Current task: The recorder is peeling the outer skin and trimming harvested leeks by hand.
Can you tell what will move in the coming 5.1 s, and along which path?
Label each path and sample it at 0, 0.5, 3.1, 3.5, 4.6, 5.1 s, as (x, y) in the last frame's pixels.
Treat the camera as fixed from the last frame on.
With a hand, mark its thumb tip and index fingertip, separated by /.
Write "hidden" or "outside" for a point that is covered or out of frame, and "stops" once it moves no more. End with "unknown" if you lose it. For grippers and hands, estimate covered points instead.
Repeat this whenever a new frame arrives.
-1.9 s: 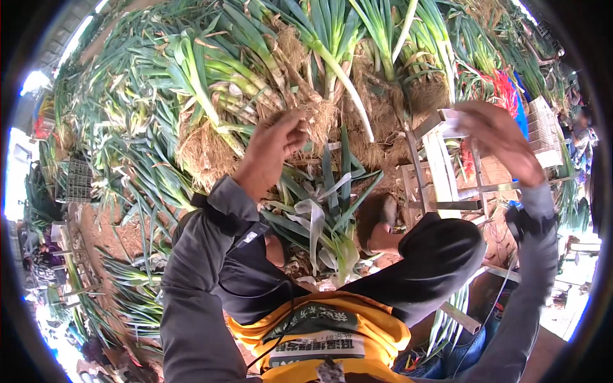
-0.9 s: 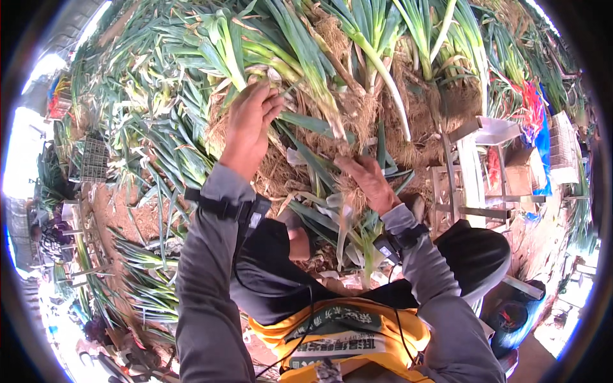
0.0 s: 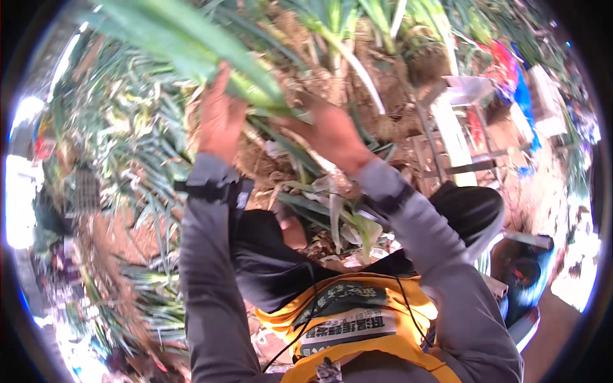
leek with long white stalk: (259, 94) (253, 97) (235, 126) (235, 99) (282, 100) (238, 100)
left hand: (229, 64)/(231, 54) (175, 66)/(177, 59) (166, 92)/(175, 87) (165, 82)/(166, 80) (224, 46)/(239, 37) (181, 60)/(178, 57)
right hand: (285, 124)/(297, 101) (347, 189)/(348, 185) (349, 196)/(348, 196) (400, 160)/(399, 145) (289, 79)/(294, 83) (376, 186)/(377, 183)

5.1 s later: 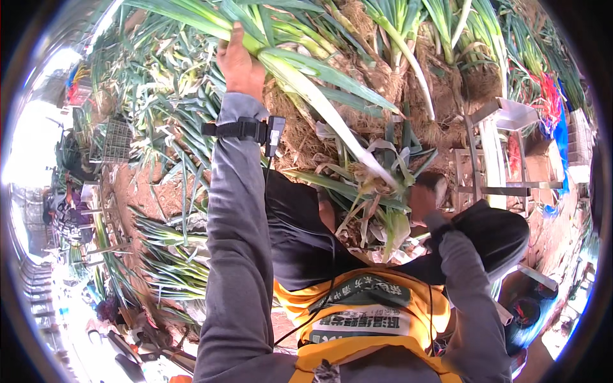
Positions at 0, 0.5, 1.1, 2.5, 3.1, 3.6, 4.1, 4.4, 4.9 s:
leek with long white stalk: (292, 77) (317, 50) (286, 53) (279, 73) (253, 85) (262, 87) (268, 77) (271, 81) (259, 80)
left hand: (241, 27)/(238, 23) (294, 21)/(284, 11) (272, 29)/(256, 20) (218, 16)/(222, 10) (190, 57)/(192, 54) (207, 56)/(219, 53) (201, 65)/(204, 62) (203, 66)/(206, 64) (182, 71)/(188, 68)
right hand: (410, 187)/(411, 184) (329, 79)/(325, 49) (340, 125)/(349, 100) (384, 151)/(387, 146) (359, 160)/(365, 131) (348, 152)/(341, 138) (380, 178)/(383, 161) (345, 139)/(339, 118) (374, 198)/(377, 187)

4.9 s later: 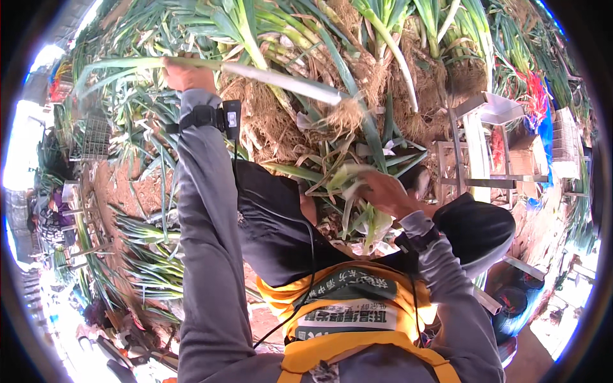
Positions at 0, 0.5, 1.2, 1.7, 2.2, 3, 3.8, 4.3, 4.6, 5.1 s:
leek with long white stalk: (239, 70) (247, 69) (235, 68) (262, 40) (266, 53) (279, 58) (276, 58) (257, 76) (263, 76) (264, 73)
left hand: (161, 60)/(167, 57) (170, 43)/(179, 42) (192, 34)/(190, 37) (211, 3)/outside (201, 7)/outside (213, 4)/(212, 0) (206, 8)/(201, 3) (183, 19)/(176, 16) (179, 23)/(173, 21) (176, 31)/(175, 31)
right hand: (356, 190)/(359, 179) (339, 147)/(337, 143) (413, 208)/(403, 217) (323, 103)/(325, 84) (312, 86)/(309, 77) (339, 74)/(336, 76) (343, 123)/(345, 116) (387, 186)/(388, 180) (377, 149)/(379, 136) (369, 142)/(371, 125)

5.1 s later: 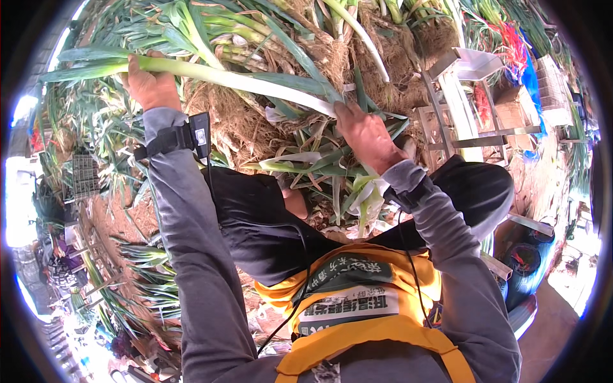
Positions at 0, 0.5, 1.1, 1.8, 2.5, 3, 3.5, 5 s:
leek with long white stalk: (218, 78) (218, 81) (208, 85) (212, 91) (191, 92) (212, 96) (213, 104) (272, 39)
left hand: (130, 58)/(130, 59) (124, 58)/(132, 53) (112, 75)/(125, 66) (104, 80)/(117, 66) (101, 87)/(117, 57) (100, 89)/(113, 60) (105, 84)/(119, 59) (227, 26)/(233, 26)
right hand: (341, 122)/(340, 105) (338, 129)/(343, 123) (326, 142)/(329, 130) (338, 147)/(331, 140) (333, 158)/(328, 146) (336, 151)/(332, 141) (348, 164)/(344, 160) (299, 19)/(279, 28)

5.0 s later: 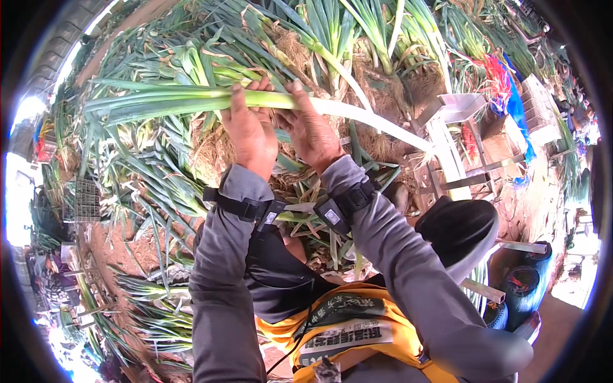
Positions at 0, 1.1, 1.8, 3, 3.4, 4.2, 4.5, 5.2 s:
leek with long white stalk: (278, 101) (582, 152) (474, 179) (468, 180) (468, 184) (468, 184) (468, 184) hidden
left hand: (240, 86)/(244, 85) (358, 105)/(359, 108) (442, 152)/(444, 144) (458, 153)/(454, 149) (456, 157)/(453, 153) (450, 152)/(452, 149) (451, 156)/(455, 154) (408, 130)/(408, 128)

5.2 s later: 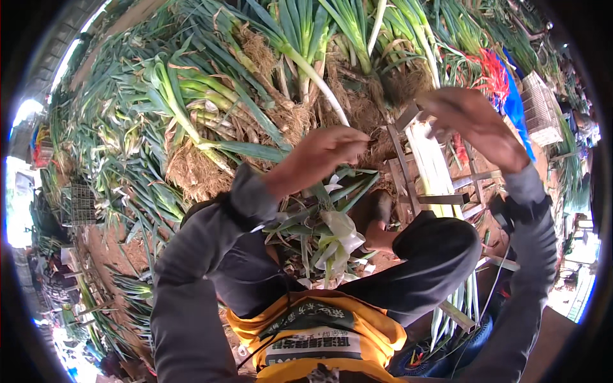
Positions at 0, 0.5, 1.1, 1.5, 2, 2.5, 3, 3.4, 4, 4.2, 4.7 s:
leek with dirty brown stalk: (245, 61) (243, 61) (256, 126) (238, 153) (223, 156) (192, 166) (207, 153) (194, 149) (193, 152) (200, 142) (213, 158)
left hand: (362, 150)/(367, 144) (211, 133)/(223, 126) (204, 122)/(211, 117) (210, 86)/(226, 84) (192, 95)/(208, 81) (158, 103)/(178, 95) (143, 104)/(168, 82) (130, 116)/(140, 107) (166, 114)/(166, 104) (175, 111)/(180, 101) (175, 103)/(185, 94)
right hand: (428, 106)/(420, 106) (279, 94)/(289, 91) (295, 200)/(292, 196) (293, 266)/(289, 245) (227, 144)/(238, 122) (218, 168)/(218, 157) (267, 139)/(261, 138) (329, 228)/(327, 220) (214, 167)/(215, 160) (212, 158)/(213, 133) (226, 132)/(229, 126)

